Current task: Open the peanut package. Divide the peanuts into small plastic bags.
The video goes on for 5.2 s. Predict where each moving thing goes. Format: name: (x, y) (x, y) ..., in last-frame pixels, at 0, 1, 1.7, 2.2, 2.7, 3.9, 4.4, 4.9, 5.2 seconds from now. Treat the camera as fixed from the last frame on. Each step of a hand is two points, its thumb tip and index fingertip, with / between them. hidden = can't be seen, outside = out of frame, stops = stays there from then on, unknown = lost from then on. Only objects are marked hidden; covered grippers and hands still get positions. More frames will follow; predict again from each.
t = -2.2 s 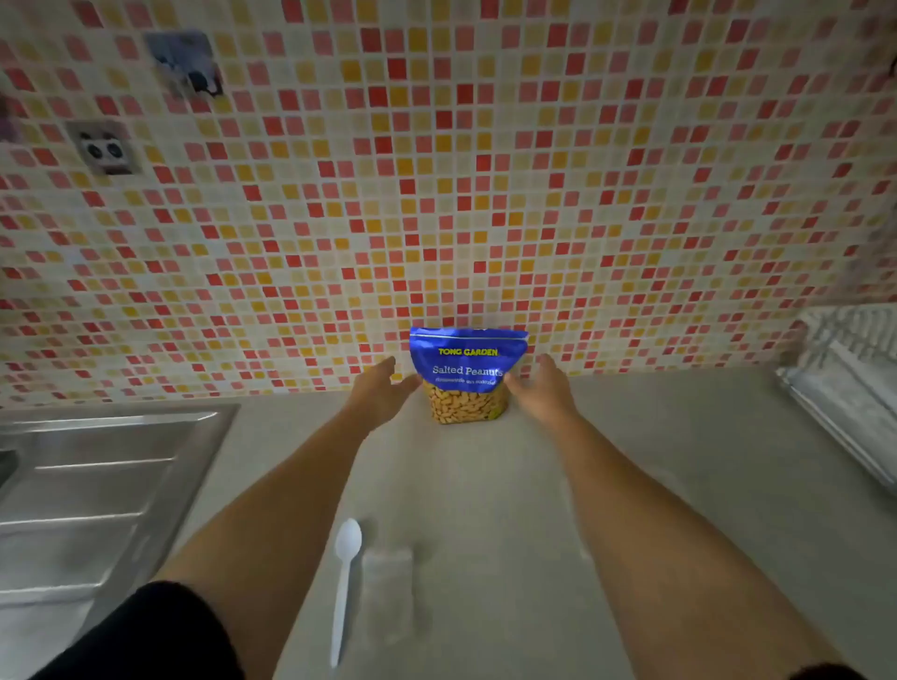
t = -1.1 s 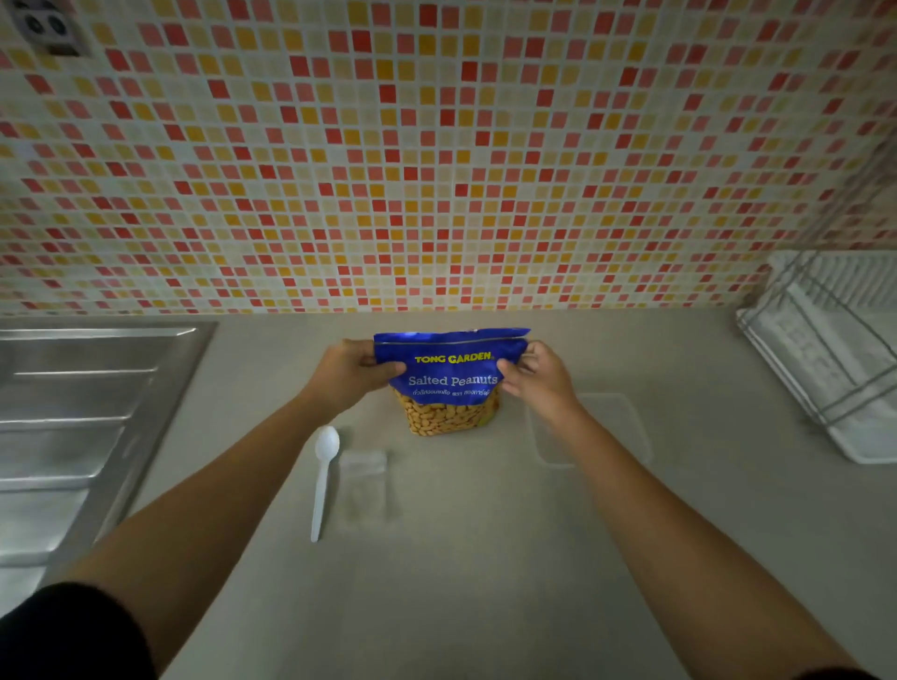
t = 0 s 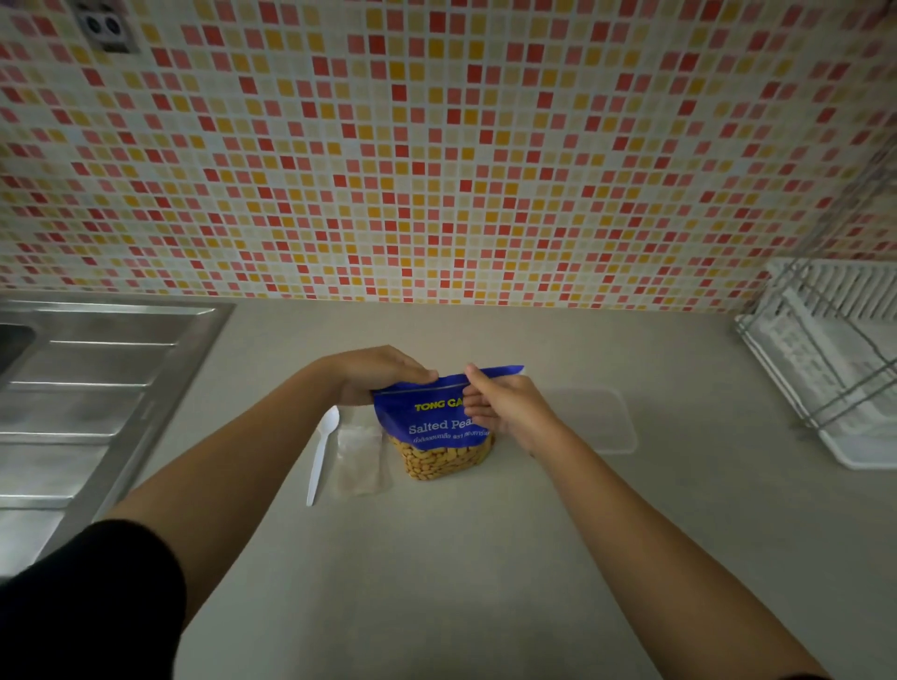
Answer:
blue salted peanut package: (442, 423) (436, 422) (437, 411) (446, 407) stops
small clear zip bag: (359, 460) (359, 460) (359, 460) (359, 460) (359, 460) (359, 460) (358, 458) (358, 460) (390, 508)
left hand: (436, 378)/(436, 395) (452, 368)/(450, 374) (442, 343)/(442, 341) (418, 335)/(423, 335) (412, 381)/(410, 382) (340, 476)/(330, 452) (339, 465)/(333, 459) (332, 470)/(329, 454) (380, 508)/(382, 502)
right hand: (465, 363)/(462, 391) (459, 373)/(457, 390) (465, 385)/(470, 409) (514, 356)/(507, 337) (494, 383)/(497, 383) (468, 516)/(497, 479) (470, 519)/(496, 479) (469, 518)/(496, 478) (475, 505)/(483, 495)

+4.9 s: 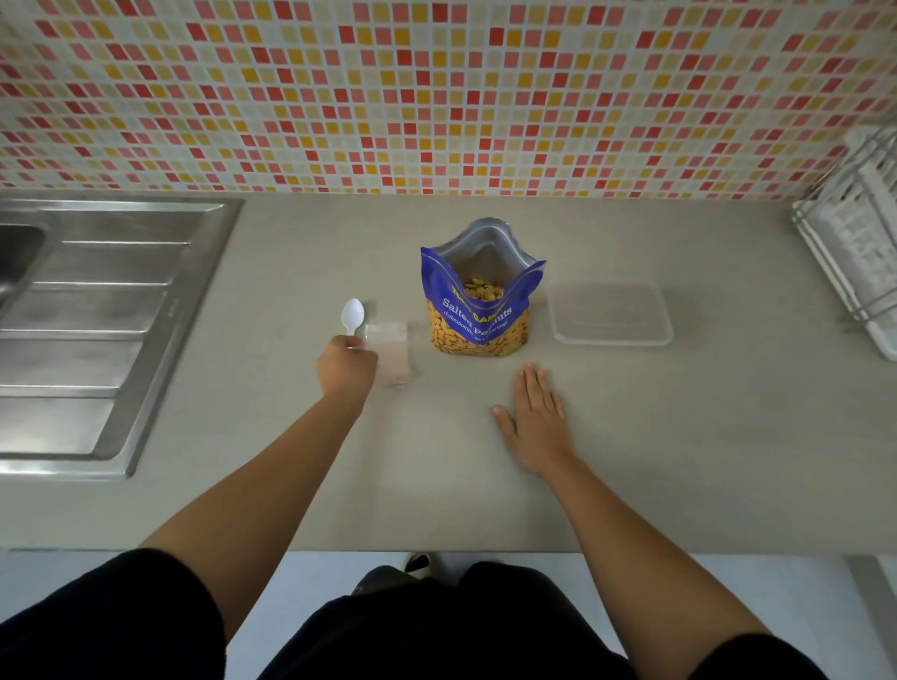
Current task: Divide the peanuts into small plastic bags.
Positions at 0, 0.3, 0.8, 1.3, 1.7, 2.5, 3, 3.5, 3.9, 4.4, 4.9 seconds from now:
white plastic spoon: (352, 322) (352, 322) (352, 322) (352, 322) (352, 322) (352, 322) (352, 322) (349, 327) (351, 337) (386, 154) (437, 199)
small clear zip bag: (387, 352) (421, 395) (463, 394) (476, 406) (478, 397) (474, 384) (467, 390) (482, 388) (497, 386) (534, 328) (548, 295)
left hand: (362, 361)/(358, 347) (412, 395)/(414, 389) (437, 378)/(444, 380) (454, 390)/(462, 384) (446, 380)/(447, 374) (442, 367)/(442, 362) (456, 381)/(450, 372) (374, 335)/(373, 353) (333, 365)/(336, 373) (374, 157)/(372, 159) (487, 249)/(475, 250)
right hand: (499, 405)/(524, 370) (504, 393)/(512, 384) (477, 402)/(497, 372) (486, 403)/(500, 359) (504, 392)/(517, 361) (535, 376)/(540, 356) (452, 418)/(468, 351) (466, 396)/(481, 355) (474, 403)/(491, 358) (499, 338)/(527, 296) (516, 306)/(545, 269)

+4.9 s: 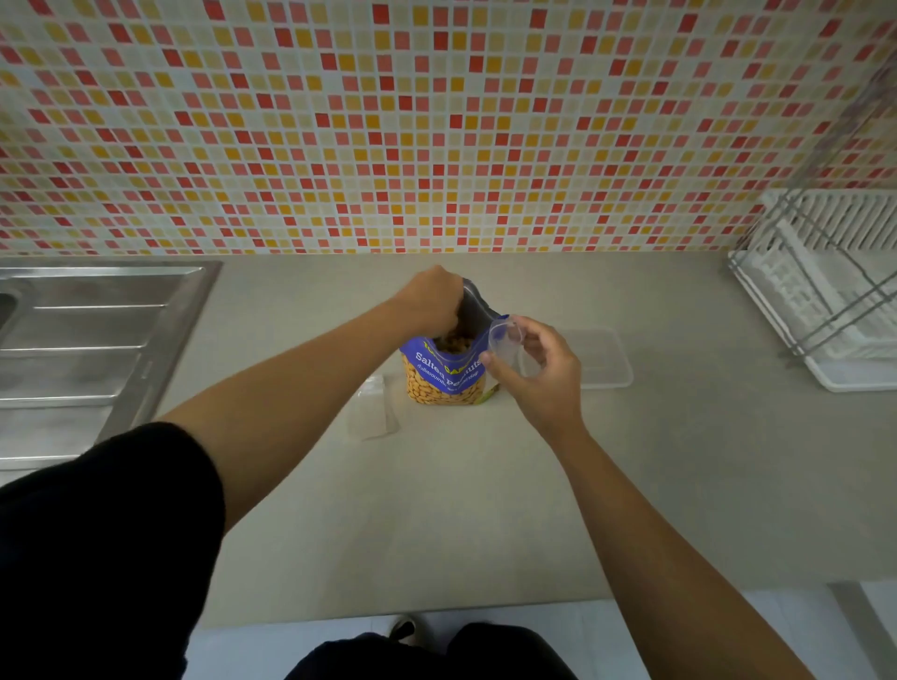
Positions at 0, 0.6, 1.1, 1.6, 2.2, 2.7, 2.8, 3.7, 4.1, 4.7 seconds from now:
white plastic spoon: (407, 270) (452, 307) (431, 299) (405, 293) (436, 242) (432, 289) (443, 325) (439, 302) (405, 299) (423, 240)
small clear zip bag: (510, 348) (502, 347) (503, 341) (491, 320) (487, 300) (504, 318) (502, 314) (506, 316) (506, 309) (486, 305)
left hand: (455, 305)/(444, 306) (457, 292)/(445, 305) (411, 266)/(410, 285) (375, 264)/(382, 280) (432, 200)/(430, 222) (434, 252)/(426, 271) (455, 285)/(440, 298) (420, 271)/(415, 284) (370, 273)/(375, 284) (405, 192)/(406, 209)
right hand: (483, 358)/(509, 323) (477, 355)/(496, 322) (483, 349)/(505, 318) (467, 333)/(493, 296) (453, 308)/(483, 278) (477, 312)/(504, 289) (478, 318)/(503, 293) (491, 315)/(512, 294) (483, 315)/(510, 283) (455, 306)/(486, 273)

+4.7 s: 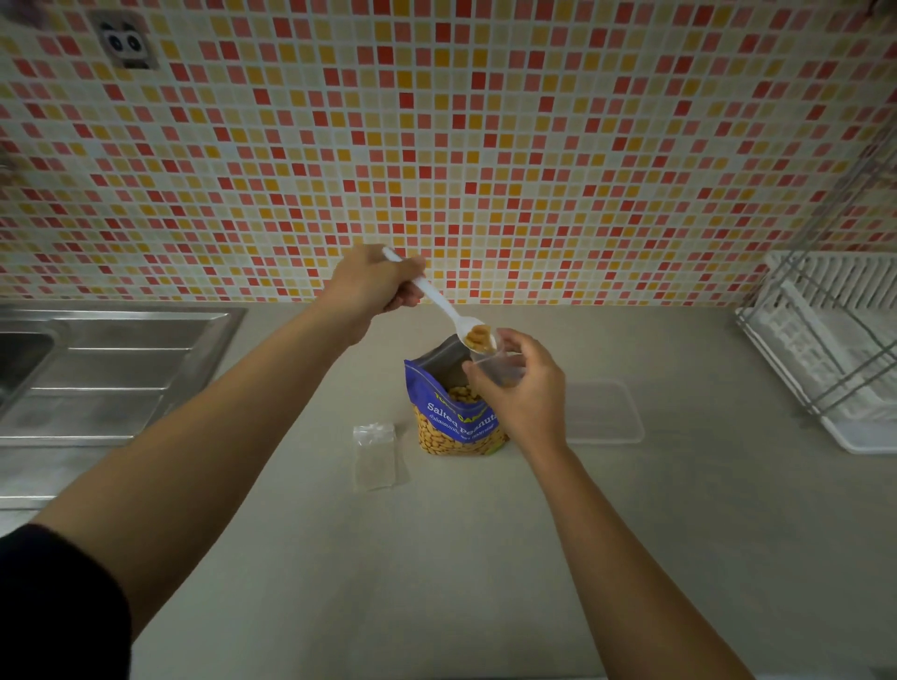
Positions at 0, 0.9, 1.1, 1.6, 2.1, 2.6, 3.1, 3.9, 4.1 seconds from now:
white plastic spoon: (439, 300) (435, 361) stops
small clear zip bag: (498, 366) (526, 363) (530, 349) (541, 330) (627, 414) (641, 507) (650, 507) stops
left hand: (423, 257)/(423, 271) (448, 338)/(428, 314) (452, 334)/(456, 320) (527, 360)/(531, 354) (596, 426)/(602, 436) (581, 518)/(566, 502) (584, 520)/(566, 500) (410, 382)/(409, 374) (416, 342)/(402, 327)
right hand: (467, 362)/(497, 330) (507, 342)/(537, 330) (519, 317)/(547, 313) (553, 312)/(562, 306) (636, 400)/(630, 397) (645, 489)/(642, 494) (658, 488)/(667, 487) (518, 357)/(520, 346) (509, 349)/(514, 334)

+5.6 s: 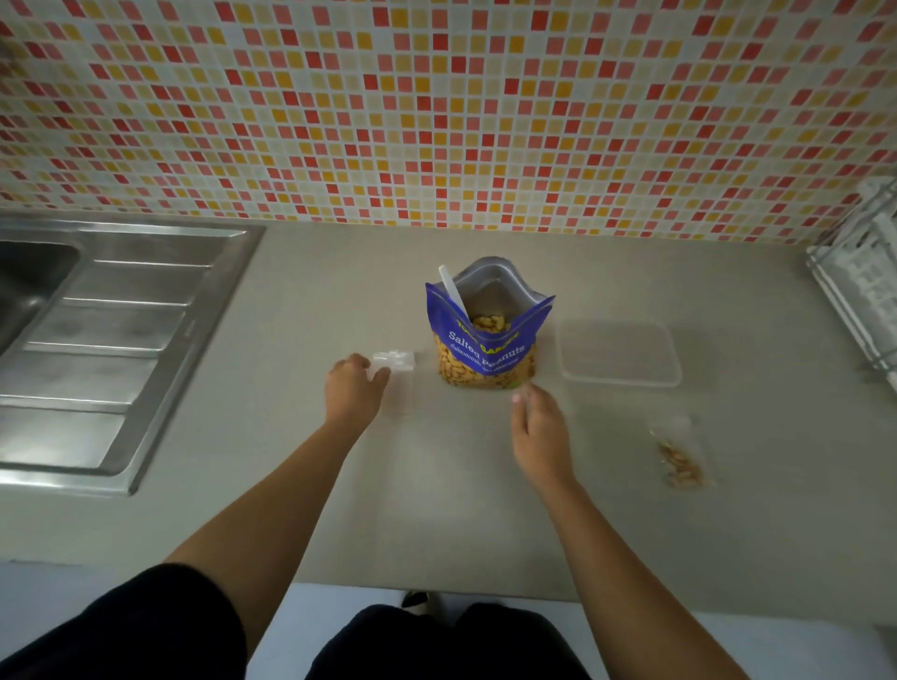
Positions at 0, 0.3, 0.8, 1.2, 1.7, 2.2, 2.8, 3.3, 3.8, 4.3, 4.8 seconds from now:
small clear zip bag: (395, 379) (395, 379) (393, 383) (382, 378) (445, 426) (465, 436) (483, 434) (494, 431) (493, 419) (482, 416) (483, 420)
left hand: (384, 372)/(364, 368) (390, 395)/(366, 381) (365, 387)/(376, 387) (366, 379)/(372, 384) (441, 416)/(434, 411) (457, 423)/(456, 414) (459, 418)/(469, 417) (477, 414)/(480, 409) (464, 409)/(471, 405) (449, 402)/(453, 405) (446, 410)/(449, 411)
right hand: (514, 398)/(521, 396) (494, 445)/(518, 429) (496, 444)/(521, 422) (498, 442)/(525, 415) (490, 424)/(504, 412) (490, 439)/(521, 397) (501, 431)/(531, 394) (502, 419)/(523, 394) (520, 408)/(537, 389) (514, 409)/(528, 385) (516, 419)/(532, 390)

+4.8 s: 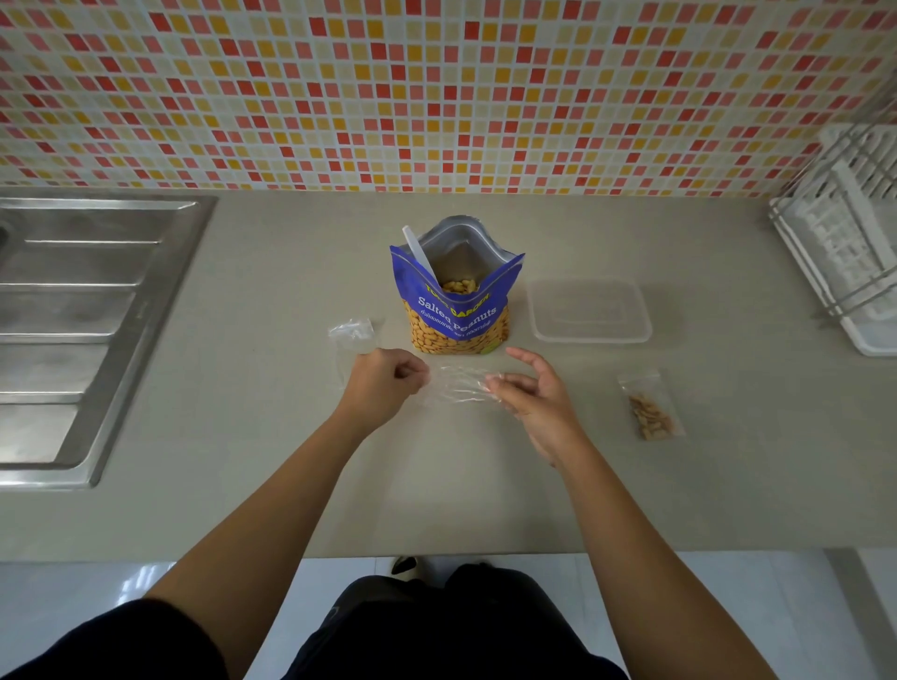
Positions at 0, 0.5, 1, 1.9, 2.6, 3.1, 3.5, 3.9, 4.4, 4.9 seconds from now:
white plastic spoon: (419, 252) (419, 252) (419, 252) (442, 257) (464, 257) (423, 241) (398, 228) (408, 192) (450, 137) hidden
small clear zip bag: (458, 384) (453, 390) (450, 390) (509, 291) (505, 294) (521, 278) (505, 266) (485, 254) (493, 239) (513, 264)
left hand: (420, 377)/(423, 377) (428, 389)/(432, 384) (430, 381)/(435, 381) (450, 227)/(437, 228) (457, 219)/(454, 238) (396, 200)/(402, 222) (361, 194)/(372, 209) (359, 144)/(369, 158) (430, 40)/(430, 75) (466, 236)/(445, 253)
right hand: (491, 381)/(506, 352) (433, 433)/(452, 356) (432, 411)/(445, 366) (488, 295)/(514, 258) (487, 295)/(505, 256) (497, 283)/(523, 250) (473, 276)/(509, 236) (456, 257)/(495, 219) (459, 235)/(497, 198) (490, 245)/(512, 227)

